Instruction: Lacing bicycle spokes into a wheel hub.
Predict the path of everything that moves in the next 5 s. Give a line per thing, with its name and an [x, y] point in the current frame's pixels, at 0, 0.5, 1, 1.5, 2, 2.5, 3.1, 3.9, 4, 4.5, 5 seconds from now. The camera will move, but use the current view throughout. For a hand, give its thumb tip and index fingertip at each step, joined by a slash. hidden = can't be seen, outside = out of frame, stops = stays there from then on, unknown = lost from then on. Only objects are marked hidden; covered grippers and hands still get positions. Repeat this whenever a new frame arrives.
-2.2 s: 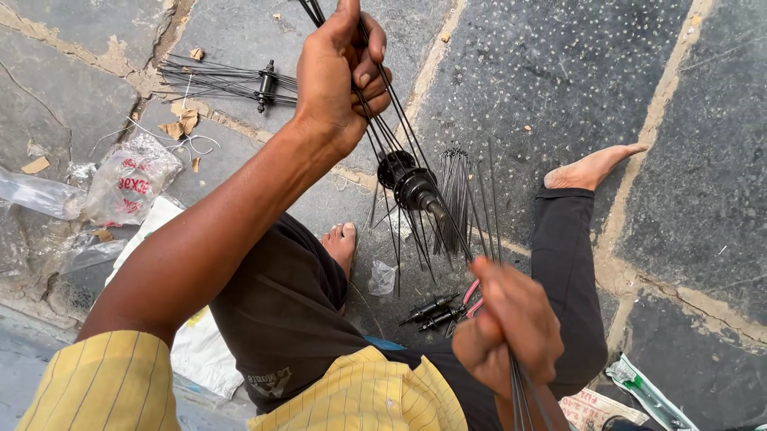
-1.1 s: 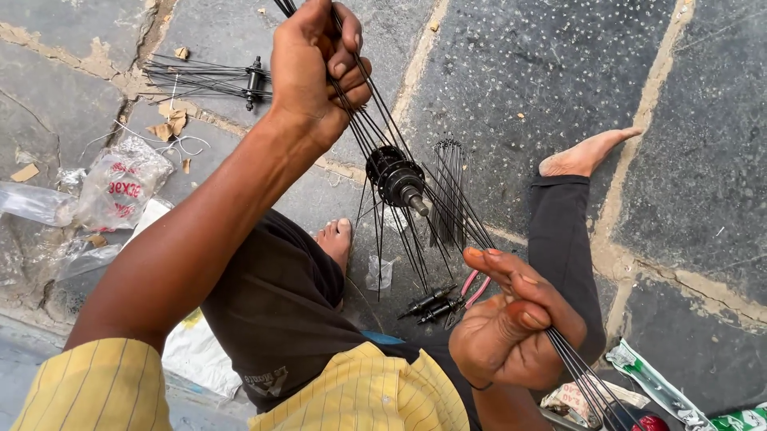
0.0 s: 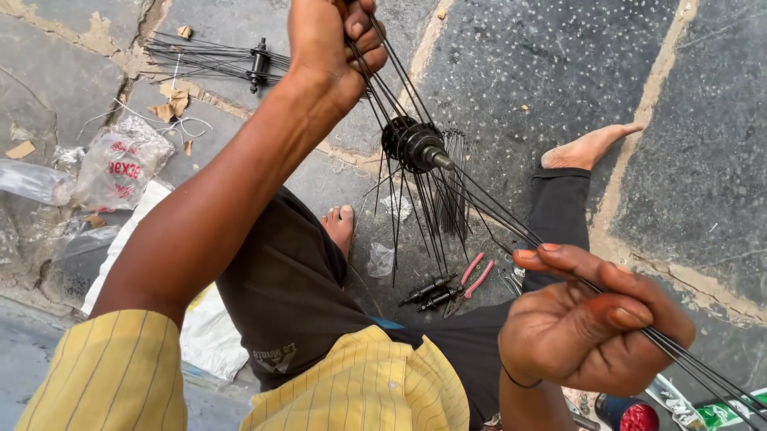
black rear hub with spokes: [413, 144] [412, 145] [416, 146] [416, 148] [412, 140] [414, 137] [416, 143] [369, 109] [363, 113] [383, 148] [372, 152]
handful of black spokes: [599, 293] [595, 292] [592, 273] [588, 274] [506, 152] [568, 194] [478, 166] hidden hidden hidden hidden
single black spoke: hidden hidden hidden hidden hidden hidden hidden hidden [473, 168] [502, 224] [467, 232]
left hand: outside/[360, 7] outside/[362, 9] outside/[362, 7] outside/[358, 7] outside/[350, 5] outside/[345, 4] outside/[358, 7] outside/[330, 28] outside/[327, 26] outside/[350, 28] outside/[345, 26]
right hand: [635, 308]/[618, 275] [635, 311]/[620, 279] [617, 283]/[616, 250] [607, 274]/[611, 245] [501, 158]/[498, 144] [598, 189]/[600, 177] [454, 169]/[475, 157] [467, 186]/[483, 174] [471, 177]/[484, 165] [520, 230]/[547, 234] [505, 205]/[528, 168]

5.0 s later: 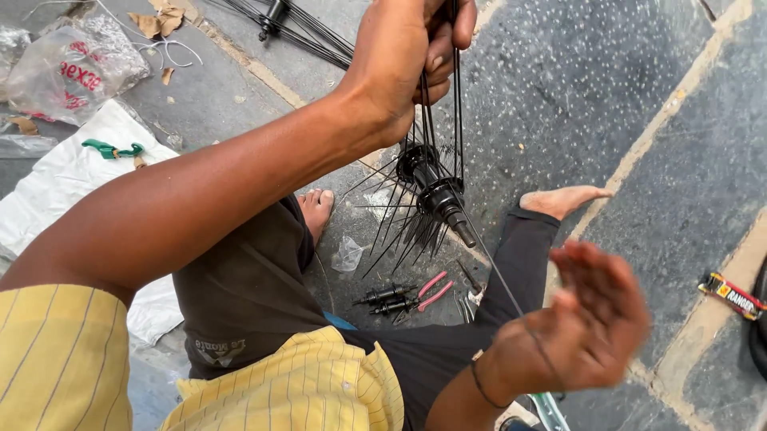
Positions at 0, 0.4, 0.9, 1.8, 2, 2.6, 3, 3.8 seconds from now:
black rear hub with spokes: [430, 182] [424, 167] [424, 140] [426, 173] [426, 171] [425, 174] [434, 172] [444, 181]
single black spoke: hidden hidden hidden [534, 310] [524, 309] [479, 266] [460, 247] hidden
left hand: outside/[456, 43] outside/[440, 42] outside/[429, 33] outside/[451, 40] outside/[449, 38] outside/[458, 39] outside/[472, 53] [576, 90]/[513, 137]
right hand: [558, 284]/[595, 258] [564, 198]/[583, 179] [446, 205]/[456, 201] [547, 309]/[560, 318] [534, 309]/[549, 316] [404, 238]/[485, 191] [474, 229]/[495, 182] [557, 157]/[544, 151]

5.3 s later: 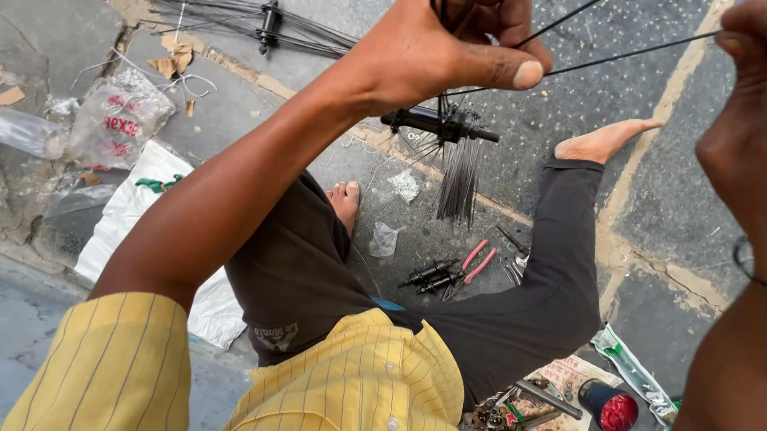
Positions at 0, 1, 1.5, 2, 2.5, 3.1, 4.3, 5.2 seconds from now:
black rear hub with spokes: [431, 122] [413, 131] [434, 143] [453, 150] [443, 132] [420, 103] [413, 91] [429, 116]
left hand: [519, 82]/[501, 59] [526, 101]/[504, 78] [530, 98]/[516, 65] [536, 109]/[527, 81] [539, 63]/[491, 58] [499, 2]/[507, 8] outside/[514, 8] outside/[460, 19]
right hand: [737, 69]/[721, 59] [707, 143]/[708, 128] [461, 160]/[454, 144] [513, 120]/[510, 111] [612, 141]/[648, 120] [469, 173]/[470, 159] [635, 97]/[575, 91] [463, 158]/[463, 156]

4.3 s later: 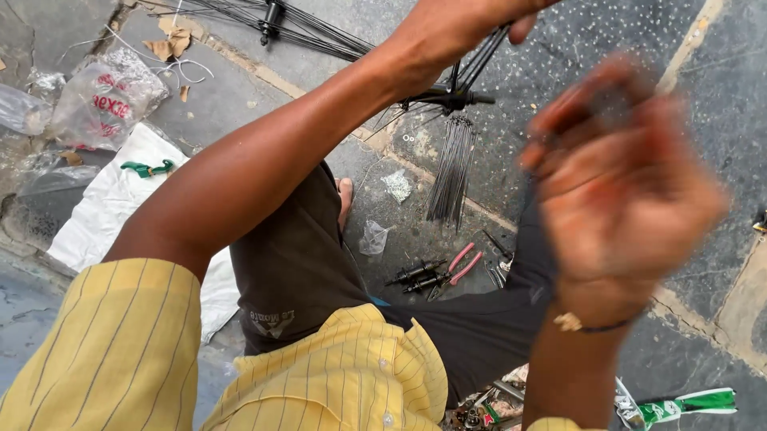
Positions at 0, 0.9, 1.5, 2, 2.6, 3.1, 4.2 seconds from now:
black rear hub with spokes: [434, 96] [443, 122] [452, 129] [446, 125] [446, 143] [454, 148] [437, 138]
left hand: [550, 8]/[536, 27] outside/[482, 32] outside/[447, 23] [550, 10]/[507, 67] [594, 135]/[575, 112] outside/[509, 48] [569, 94]/[534, 89]
right hand: [650, 118]/[596, 108] [474, 165]/[472, 163] [469, 145]/[472, 146] [552, 180]/[554, 154] [678, 160]/[687, 125] [473, 179]/[481, 170] [430, 197]/[437, 198]

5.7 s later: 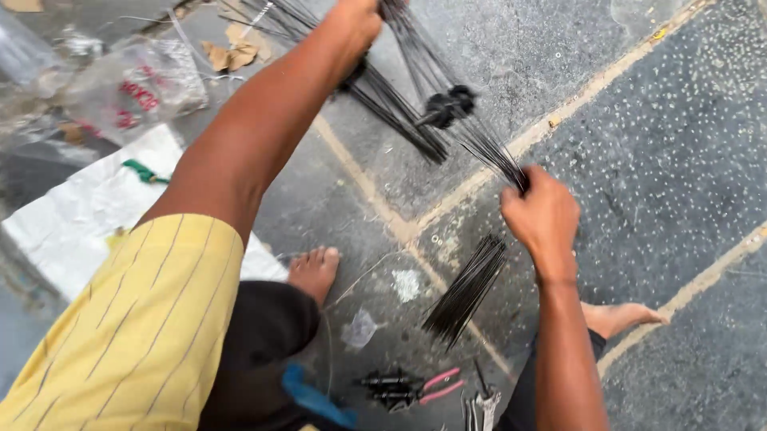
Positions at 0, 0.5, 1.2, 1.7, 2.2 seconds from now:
black rear hub with spokes: [448, 107] [413, 139] hidden hidden hidden
small bare black hub: [386, 381] [386, 381] [445, 347] [461, 329] [369, 349]
right hand: [504, 186]/[517, 177] [469, 169]/[478, 160] [510, 365]/[511, 361] [476, 299]/[473, 297] [466, 252]/[473, 255]

